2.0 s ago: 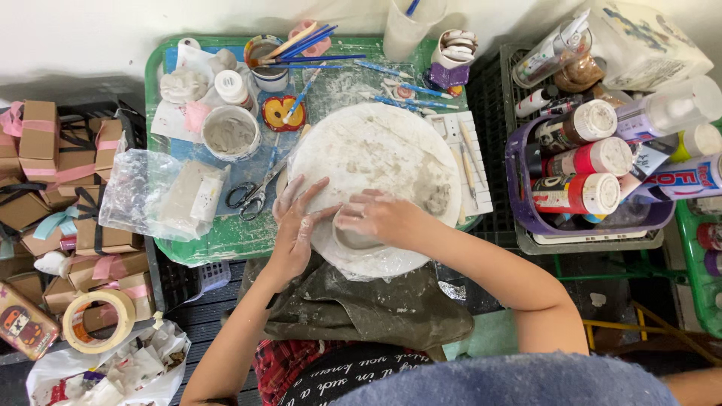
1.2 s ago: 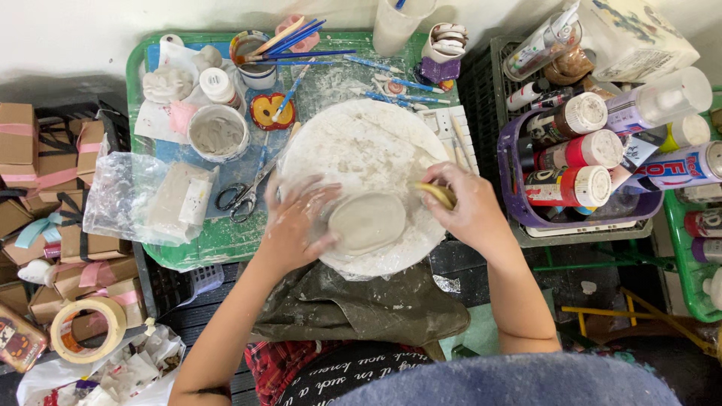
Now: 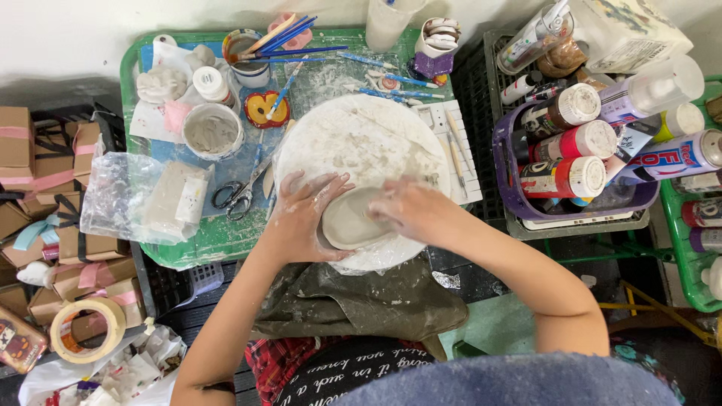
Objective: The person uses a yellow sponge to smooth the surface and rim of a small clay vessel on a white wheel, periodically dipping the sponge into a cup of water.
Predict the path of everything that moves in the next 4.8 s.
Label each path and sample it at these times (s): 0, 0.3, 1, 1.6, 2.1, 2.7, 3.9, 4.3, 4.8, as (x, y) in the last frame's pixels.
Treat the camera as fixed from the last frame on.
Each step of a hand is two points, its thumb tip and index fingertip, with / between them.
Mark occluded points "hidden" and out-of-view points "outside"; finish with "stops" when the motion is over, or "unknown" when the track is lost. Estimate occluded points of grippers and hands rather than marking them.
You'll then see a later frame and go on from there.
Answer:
yellow sponge: (381, 210) (390, 200) (414, 174) (425, 146) (426, 152) (422, 157) (418, 166) (414, 164) (412, 163)
small oval clay vessel: (357, 219) (351, 218) (357, 216) (334, 177) (335, 171) (335, 163) stops
left hand: (348, 258)/(347, 181) (347, 257)/(340, 173) (344, 259)/(340, 167) (357, 220)/(289, 154) (364, 198)/(330, 143) (377, 195)/(317, 131) (353, 218)/(302, 135) (337, 227)/(303, 123) (321, 219)/(294, 115)
right hand: (377, 221)/(373, 216) (345, 231)/(340, 226) (412, 183)/(407, 169) (441, 118)/(452, 108) (439, 127)/(452, 118) (436, 132)/(448, 123) (430, 142)/(441, 132) (424, 141)/(434, 130) (418, 140)/(421, 130)

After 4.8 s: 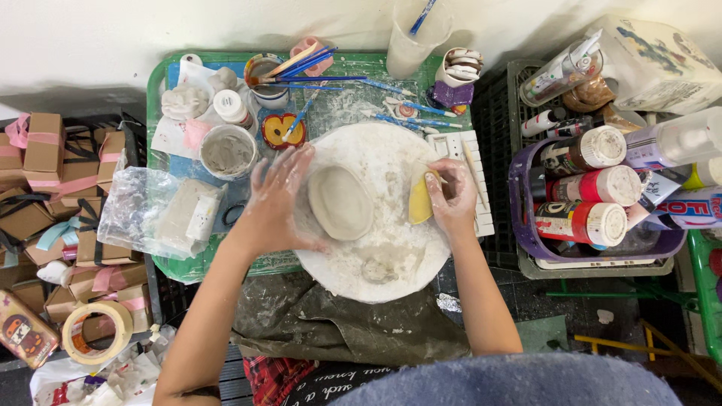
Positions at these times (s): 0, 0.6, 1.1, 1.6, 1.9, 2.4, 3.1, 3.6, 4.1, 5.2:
yellow sponge: (421, 200) (412, 202) (412, 203) (410, 204) (411, 204) (411, 203) (387, 227) (383, 194) (379, 180) (393, 227)
small oval clay vessel: (340, 203) (347, 205) (347, 204) (346, 204) (345, 205) (340, 202) (345, 209) (344, 215) stops
left hand: (325, 252)/(305, 151) (379, 248)/(388, 203) (377, 245)/(367, 203) (370, 240)/(373, 182) (365, 235)/(371, 180) (369, 295)/(384, 239) (358, 250)/(313, 180) (366, 255)/(303, 194) stops
right hand: (427, 177)/(431, 168) (414, 178)/(412, 171) (414, 179)/(412, 172) (413, 180)/(411, 173) (412, 179)/(410, 172) (412, 182)/(410, 171) (376, 219)/(373, 202) (380, 201)/(373, 175) (383, 192)/(369, 175) (383, 232)/(378, 220)

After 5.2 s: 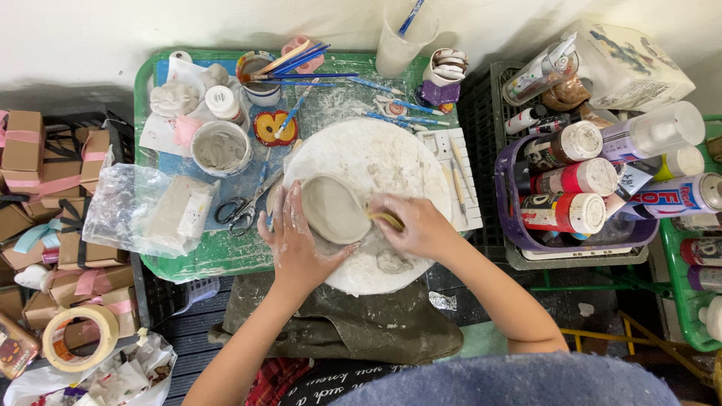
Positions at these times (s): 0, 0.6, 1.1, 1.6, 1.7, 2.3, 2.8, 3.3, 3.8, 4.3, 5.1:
yellow sponge: (386, 220) (357, 202) (402, 214) (387, 231) (388, 230) (393, 203) (394, 202) (362, 201) (362, 200) (353, 184) hidden
small oval clay vessel: (335, 210) (335, 208) (336, 209) (338, 209) (339, 209) (334, 203) (331, 201) (331, 198) (331, 195) (334, 199) (336, 192)
left hand: (356, 244)/(295, 188) (355, 246)/(295, 188) (359, 250)/(294, 189) (368, 243)/(301, 188) (371, 237)/(318, 186) (374, 210)/(352, 171) (367, 207)/(342, 166) (368, 217)/(322, 170) (369, 214)/(322, 167) (366, 212)/(320, 168) (369, 233)/(327, 162)
right hand: (377, 225)/(371, 213) (370, 210)/(360, 200) (395, 202)/(398, 185) (377, 216)/(384, 196) (381, 209)/(386, 191) (398, 183)/(411, 174) (397, 183)/(410, 174) (371, 211)/(363, 204) (365, 215)/(360, 205) (365, 197)/(355, 187) (389, 191)/(384, 171)

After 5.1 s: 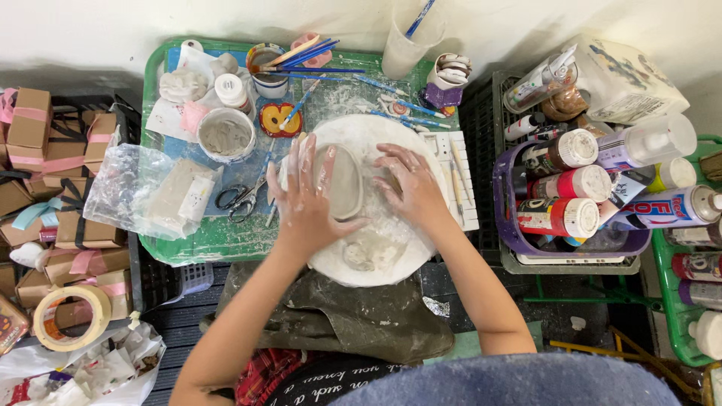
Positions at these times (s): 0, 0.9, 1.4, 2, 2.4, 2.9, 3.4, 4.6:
yellow sponge: hidden (412, 186) (335, 220) (363, 212) (329, 212) (369, 209) (359, 206) (381, 196)
small oval clay vessel: (336, 183) (345, 169) (340, 165) stops
left hand: (366, 224)/(328, 152) (336, 219)/(310, 137) (324, 229)/(298, 140) (325, 231)/(294, 137) (320, 239)/(300, 142) stops
right hand: (387, 185)/(384, 164) (399, 200)/(413, 178) (351, 232)/(342, 231) (380, 223)/(364, 220) (345, 231)/(329, 216) (387, 224)/(374, 213) (370, 221)/(359, 220) (392, 212)/(378, 201)

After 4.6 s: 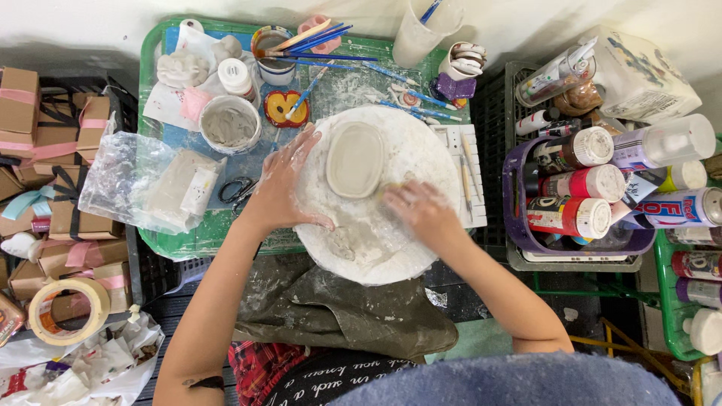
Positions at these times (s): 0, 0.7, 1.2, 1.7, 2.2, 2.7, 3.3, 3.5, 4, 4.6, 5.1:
yellow sponge: (391, 191) (373, 204) (359, 214) (392, 191) (450, 213) (426, 264) (399, 257) (402, 262) (422, 267) (442, 249) (440, 263)
small oval clay vessel: (354, 159) (354, 159) (354, 159) (354, 159) (344, 187) (348, 222) (357, 230) (368, 232) (388, 236) (413, 226) (423, 214)
left hand: (333, 233)/(314, 134) (334, 236)/(309, 133) (336, 231)/(304, 134) (336, 230)/(302, 140) (322, 239)/(285, 182) (327, 262)/(312, 180) (334, 194)/(329, 146) (331, 199)/(316, 152) (350, 216)/(364, 176) (363, 218)/(348, 173) (390, 261)/(378, 216)
right hand: (402, 208)/(388, 196) (374, 212)/(379, 208) (366, 227)/(371, 222) (389, 195)/(396, 195) (449, 201)/(455, 190) (432, 244)/(436, 238) (405, 238)/(409, 228) (410, 242)/(414, 240) (425, 244)/(425, 238) (444, 230)/(447, 225) (447, 243)/(451, 236)

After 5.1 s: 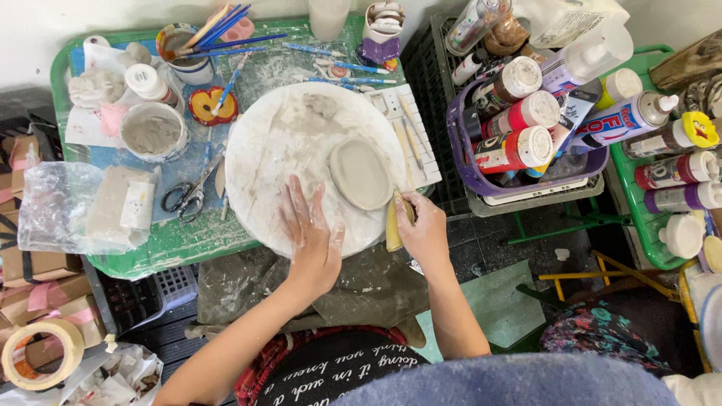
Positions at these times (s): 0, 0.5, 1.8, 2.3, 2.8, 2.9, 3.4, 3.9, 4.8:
yellow sponge: (396, 222) (403, 178) (415, 178) (397, 165) (414, 144) (394, 132) (394, 194) (375, 143) (405, 187)
small oval clay vessel: (361, 175) (361, 160) (362, 166) stops
left hand: (341, 229)/(319, 187) (347, 209)/(313, 159) (336, 199)/(295, 141) (335, 204)/(309, 149) stops
right hand: (398, 201)/(402, 194) (405, 156)/(409, 149) (414, 172)/(404, 165) (390, 156)/(389, 145) (408, 144)/(408, 134) (393, 136)/(387, 127) (400, 200)/(394, 192) (389, 146)/(382, 142) (402, 168)/(405, 157)

